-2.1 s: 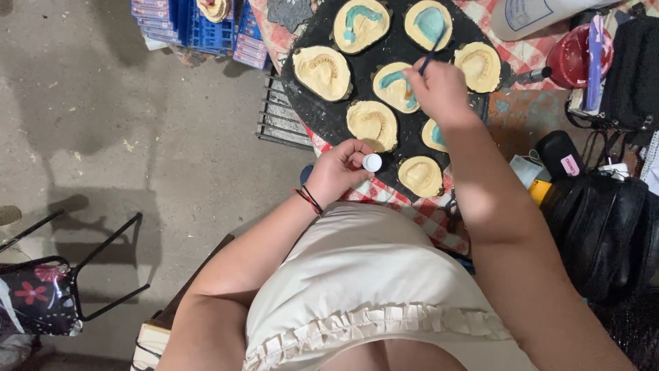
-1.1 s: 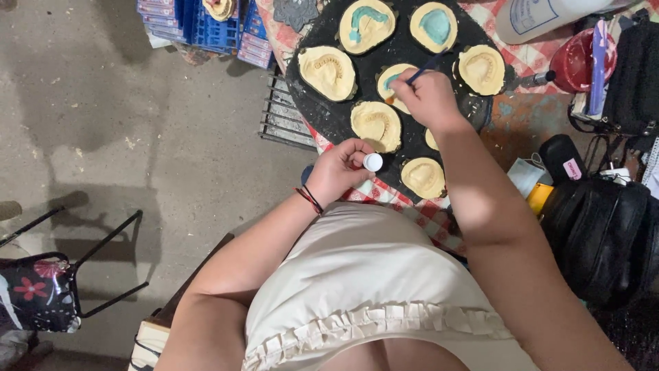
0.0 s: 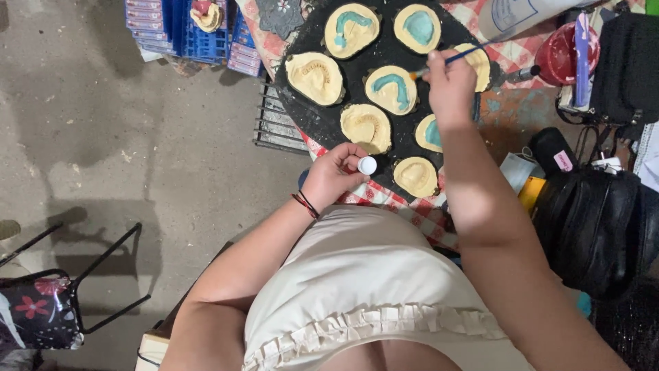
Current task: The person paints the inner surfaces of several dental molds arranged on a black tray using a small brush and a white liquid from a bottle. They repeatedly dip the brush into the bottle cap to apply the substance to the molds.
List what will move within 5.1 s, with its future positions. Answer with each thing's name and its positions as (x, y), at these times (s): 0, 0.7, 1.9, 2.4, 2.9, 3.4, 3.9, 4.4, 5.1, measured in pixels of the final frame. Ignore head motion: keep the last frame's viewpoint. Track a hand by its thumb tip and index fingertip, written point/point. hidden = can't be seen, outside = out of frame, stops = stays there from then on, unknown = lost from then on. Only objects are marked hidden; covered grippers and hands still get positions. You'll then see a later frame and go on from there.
blue-handled paintbrush: (451, 59) (453, 124) (639, 71) (518, 184) (495, 222) (486, 229) (438, 212) (523, 152) (585, 36)
small white bottle cap: (367, 165) (369, 158) (390, 148) (366, 192) (349, 205) (344, 203) (315, 201) (274, 178) (284, 149)
translucent plastic bottle: (527, 13) (527, 13) (559, 48) (499, 111) (512, 132) (517, 127) (442, 144) (493, 112) (552, 26)
left hand: (366, 179)/(366, 160) (372, 175)/(369, 151) (398, 160)/(394, 137) (367, 211)/(371, 173) (345, 223)/(354, 188) (341, 222)/(348, 184) (310, 218)/(313, 183) (277, 194)/(281, 165) (289, 163)/(284, 140)
right hand: (435, 52)/(428, 63) (430, 107)/(426, 105) (505, 76)/(658, 26) (429, 160)/(493, 173) (440, 184)/(471, 209) (433, 195)/(462, 208) (358, 175)/(419, 191) (448, 138)/(540, 121) (543, 16)/(610, 7)

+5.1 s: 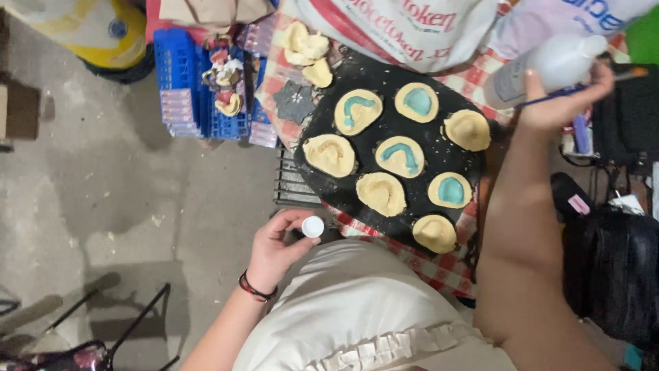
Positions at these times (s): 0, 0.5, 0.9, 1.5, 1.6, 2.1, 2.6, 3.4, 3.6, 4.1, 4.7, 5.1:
blue-handled paintbrush: (579, 89) (372, 118) (370, 117) (401, 141) (400, 140) (412, 163) (377, 216) (360, 141) (356, 142) (359, 149) (359, 173) (366, 170)
small white bottle cap: (312, 227) (313, 232) (307, 232) (311, 231) (313, 227) (317, 195) (327, 192) (326, 210) (329, 210) (331, 213) stops
left hand: (317, 239)/(311, 219) (321, 245)/(312, 225) (313, 244)/(306, 222) (317, 244)/(310, 221) (320, 241)/(314, 218) (324, 210)/(315, 182) (335, 204)/(326, 177) (329, 221)/(324, 199) (332, 222)/(329, 200) stops
right hand: (533, 72)/(596, 65) (359, 114)/(364, 107) (357, 117)/(361, 111) (385, 134)/(392, 135) (386, 128)/(391, 132) (380, 143)/(379, 132) (339, 210)/(338, 203) (341, 149)/(338, 151) (337, 151)/(333, 156) (340, 154)/(339, 157) (340, 177)/(343, 177) (346, 177)/(350, 180)

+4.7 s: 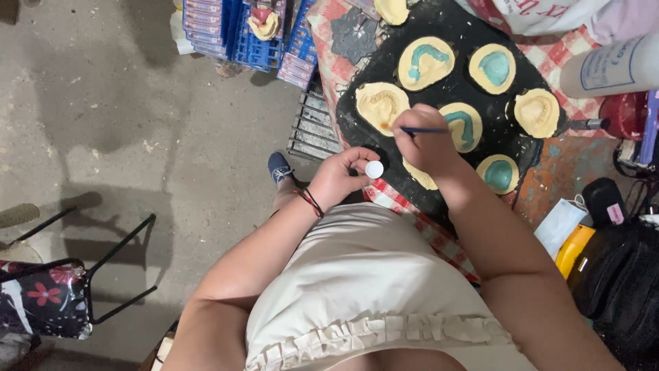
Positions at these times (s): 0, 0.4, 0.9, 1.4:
blue-handled paintbrush: (416, 130) (427, 128) (433, 94) (435, 137)
small white bottle cap: (374, 169) (373, 168) (375, 165) (377, 152)
left hand: (372, 183)/(376, 158) (371, 182)/(375, 158) (374, 179)/(378, 156) (378, 166)/(380, 140)
right hand: (394, 129)/(397, 130) (402, 131)/(405, 135) (420, 110)/(417, 115) (417, 136)/(407, 143)

